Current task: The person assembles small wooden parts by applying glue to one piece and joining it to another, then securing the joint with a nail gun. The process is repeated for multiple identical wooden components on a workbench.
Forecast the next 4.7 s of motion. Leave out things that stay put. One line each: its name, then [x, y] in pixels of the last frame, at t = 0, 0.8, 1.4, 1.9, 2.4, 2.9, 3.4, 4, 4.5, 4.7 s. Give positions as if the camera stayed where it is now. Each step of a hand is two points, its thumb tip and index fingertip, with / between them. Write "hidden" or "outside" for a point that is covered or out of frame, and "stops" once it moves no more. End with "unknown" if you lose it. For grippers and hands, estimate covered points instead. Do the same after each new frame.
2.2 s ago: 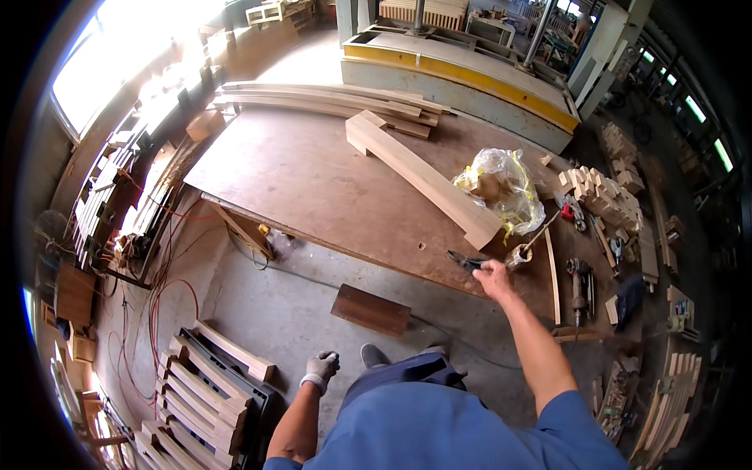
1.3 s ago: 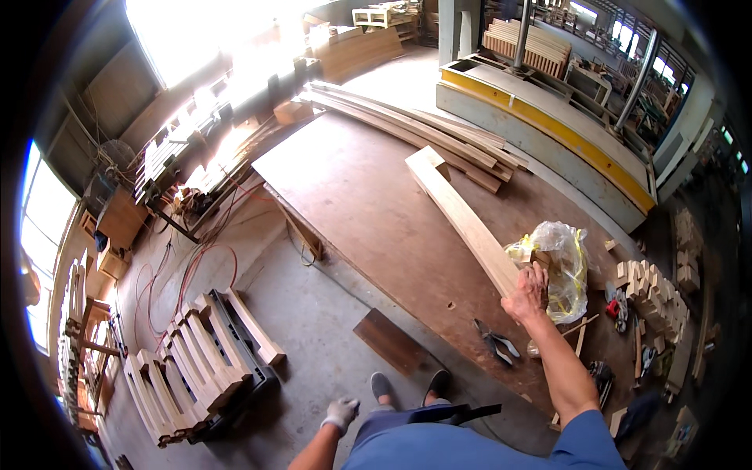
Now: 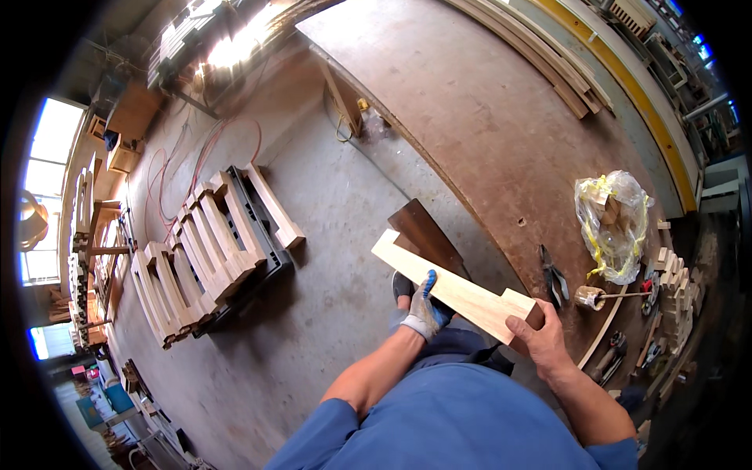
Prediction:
long wooden leg with block ends: [456, 293] [427, 244] [445, 231] [444, 227] [454, 226] [451, 227] [457, 229] [460, 231] [464, 227] [460, 225]
thin wooden strip: [604, 329] [604, 329] [604, 329] [593, 332] [553, 368] [519, 287] [511, 282] [509, 275] [519, 335] [511, 324]
left hand: [431, 269]/[447, 273] [400, 226]/[415, 224] [429, 220]/[425, 208] [432, 220]/[426, 208] [448, 219]/[439, 206] [424, 200]/[427, 198] [449, 199]/[440, 192] [454, 201]/[449, 199] [453, 199]/[449, 198] [448, 197]/[444, 197]
right hand: [509, 320]/[527, 299] [458, 255]/[429, 228] [544, 301]/[546, 303] [592, 320]/[603, 315] [546, 354]/[550, 346] [505, 245]/[506, 228] [489, 242]/[494, 218] [488, 237]/[491, 214] [505, 307]/[506, 285] [495, 294]/[493, 272]

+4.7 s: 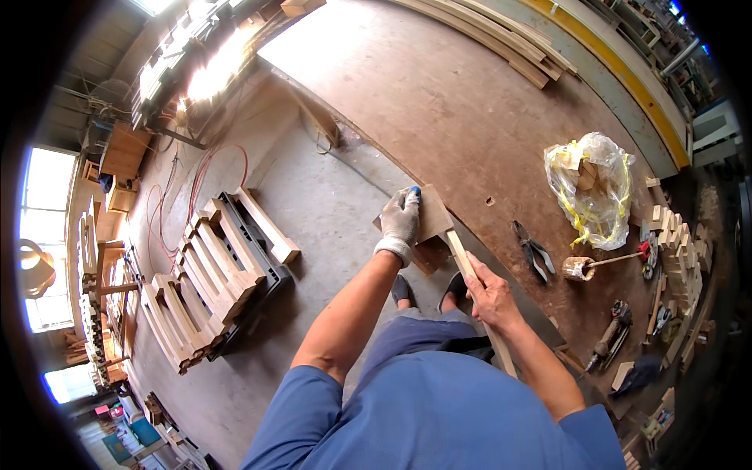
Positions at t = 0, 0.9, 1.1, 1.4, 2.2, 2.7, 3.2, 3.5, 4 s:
thin wooden strip: [484, 305] [480, 272] [474, 272] [474, 270] [505, 330] [558, 366] [598, 306] [602, 308] [604, 303]
left hand: [412, 191]/[410, 191] [411, 198]/[402, 190] [414, 200]/[411, 200] [415, 201]/[412, 202] [419, 199]/[417, 201] [406, 197]/[406, 199] [416, 215]/[381, 193] [429, 248]/[414, 193] [417, 235]/[439, 199]
right hand: [468, 278]/[466, 256] [463, 229]/[464, 209] [459, 227]/[463, 208] [459, 225]/[464, 206] [501, 312]/[509, 291] [564, 342]/[575, 333] [599, 296]/[604, 289] [596, 304]/[612, 290] [563, 319]/[579, 301]

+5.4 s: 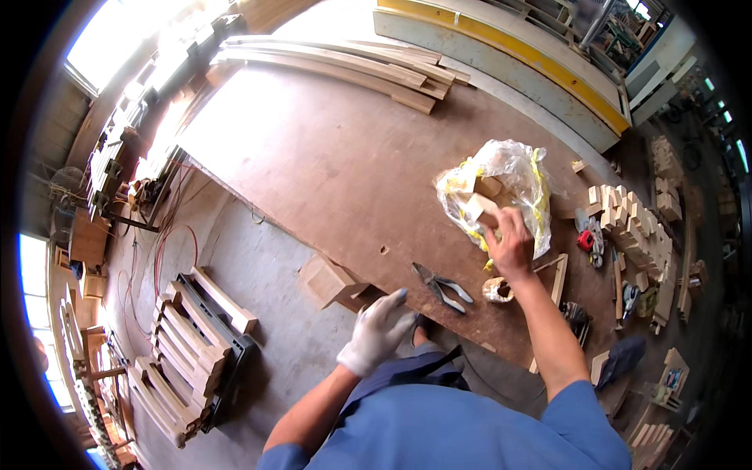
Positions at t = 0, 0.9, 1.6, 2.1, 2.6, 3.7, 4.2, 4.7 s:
small wooden block: [483, 210] [440, 292] [453, 297] [454, 296] [457, 297] [459, 301] [454, 294] [452, 290]
wooden glue stick: [537, 270] [533, 273] [538, 297] [549, 292] [549, 299] [525, 305] [532, 306] [522, 329]
left hand: [413, 318]/[405, 290] [432, 281]/[445, 281] [438, 279]/[456, 285] [439, 279]/[459, 285] [443, 280]/[462, 287] [443, 283]/[464, 288] [436, 279]/[460, 282] [432, 274]/[455, 277]
right hand: [489, 229]/[495, 212] [520, 267]/[521, 270] [528, 287]/[522, 293] [553, 281]/[540, 290] [559, 287]/[546, 295] [534, 296]/[520, 299] [539, 297]/[526, 301] [522, 321]/[513, 322]

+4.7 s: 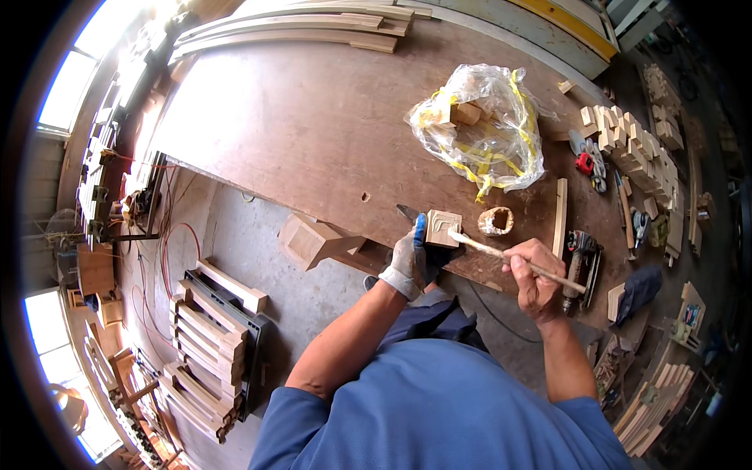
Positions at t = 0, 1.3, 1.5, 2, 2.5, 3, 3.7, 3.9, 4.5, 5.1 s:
small wooden block: [443, 229] [442, 230] [442, 229] [440, 224] [440, 223] [438, 224] [440, 224] [439, 224] [419, 227] [343, 231]
wooden glue stick: [517, 262] [515, 262] [510, 262] [484, 282] [496, 269] [507, 265] [506, 263] [511, 260] [535, 228] [530, 202]
left hand: [419, 215]/[445, 215] [418, 216]/[443, 217] [419, 215]/[444, 217] [416, 214]/[443, 213] [414, 212]/[440, 210] [413, 209]/[438, 210] [414, 210]/[439, 211] [413, 210]/[438, 211] [407, 210]/[442, 218] [311, 219]/[352, 207]
right hand: [519, 254]/[510, 255] [517, 252]/[509, 253] [508, 255]/[500, 255] [488, 282]/[483, 271] [500, 276]/[494, 265] [510, 265]/[502, 259] [512, 259]/[503, 257] [516, 256]/[507, 252] [517, 219]/[517, 224] [455, 289]/[468, 289]

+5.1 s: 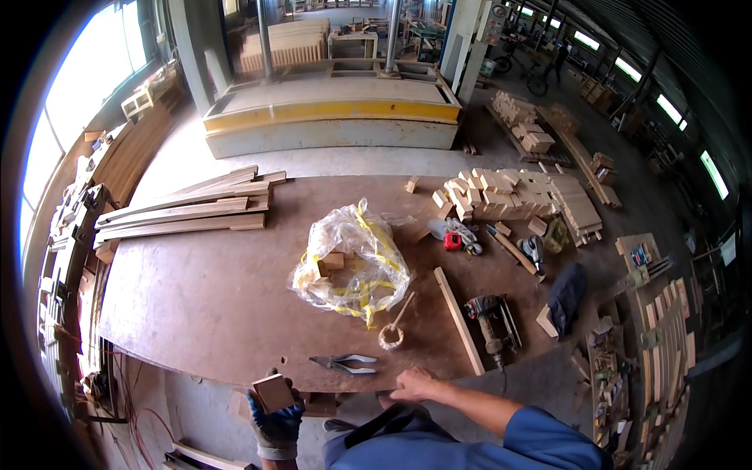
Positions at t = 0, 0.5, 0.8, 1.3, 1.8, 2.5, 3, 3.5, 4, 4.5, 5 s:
long wooden leg with block ends: [244, 405] [244, 405] [244, 405] [254, 406] [258, 410] [272, 415] [282, 414] [287, 412] [286, 411] [286, 411] [281, 407]
small wooden block: [273, 392] [214, 413] [218, 418] [248, 418] [252, 420] [271, 430] [276, 430] [283, 423] stops
left hand: [245, 390]/[271, 372] [200, 425]/[213, 399] [226, 432]/[212, 408] [266, 426]/[238, 403] [267, 429]/[241, 408] [289, 441]/[262, 416] [294, 443]/[266, 416] [294, 436]/[279, 409] stops
right hand: [394, 399]/[407, 393] [330, 428]/[332, 394] [282, 434]/[286, 381] [269, 429]/[269, 390] [281, 421]/[264, 389] [302, 422]/[282, 391] [306, 427]/[289, 392] [307, 430]/[289, 396] [306, 430]/[287, 395] [310, 434]/[288, 394] [324, 426]/[309, 388]

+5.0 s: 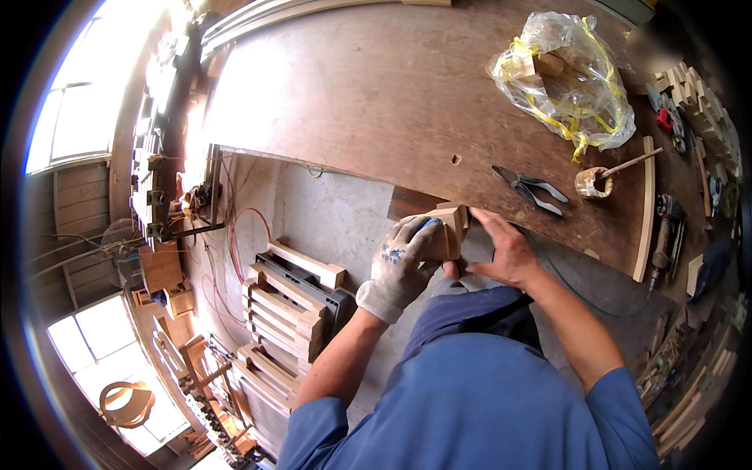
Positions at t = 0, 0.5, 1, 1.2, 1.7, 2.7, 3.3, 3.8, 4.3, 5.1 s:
pneumatic nail gun: [666, 236] [666, 236] [666, 236] [666, 236] [668, 230] [558, 252] [521, 246] [509, 249] [504, 253] [509, 242]
right hand: [472, 261]/[477, 207] [637, 238]/[653, 227] [640, 236]/[660, 226] [640, 237]/[652, 232] [661, 231]/[672, 231] [559, 294]/[558, 276] [531, 274]/[529, 259] [522, 276]/[519, 261] [515, 278]/[515, 264] [521, 269]/[517, 254]

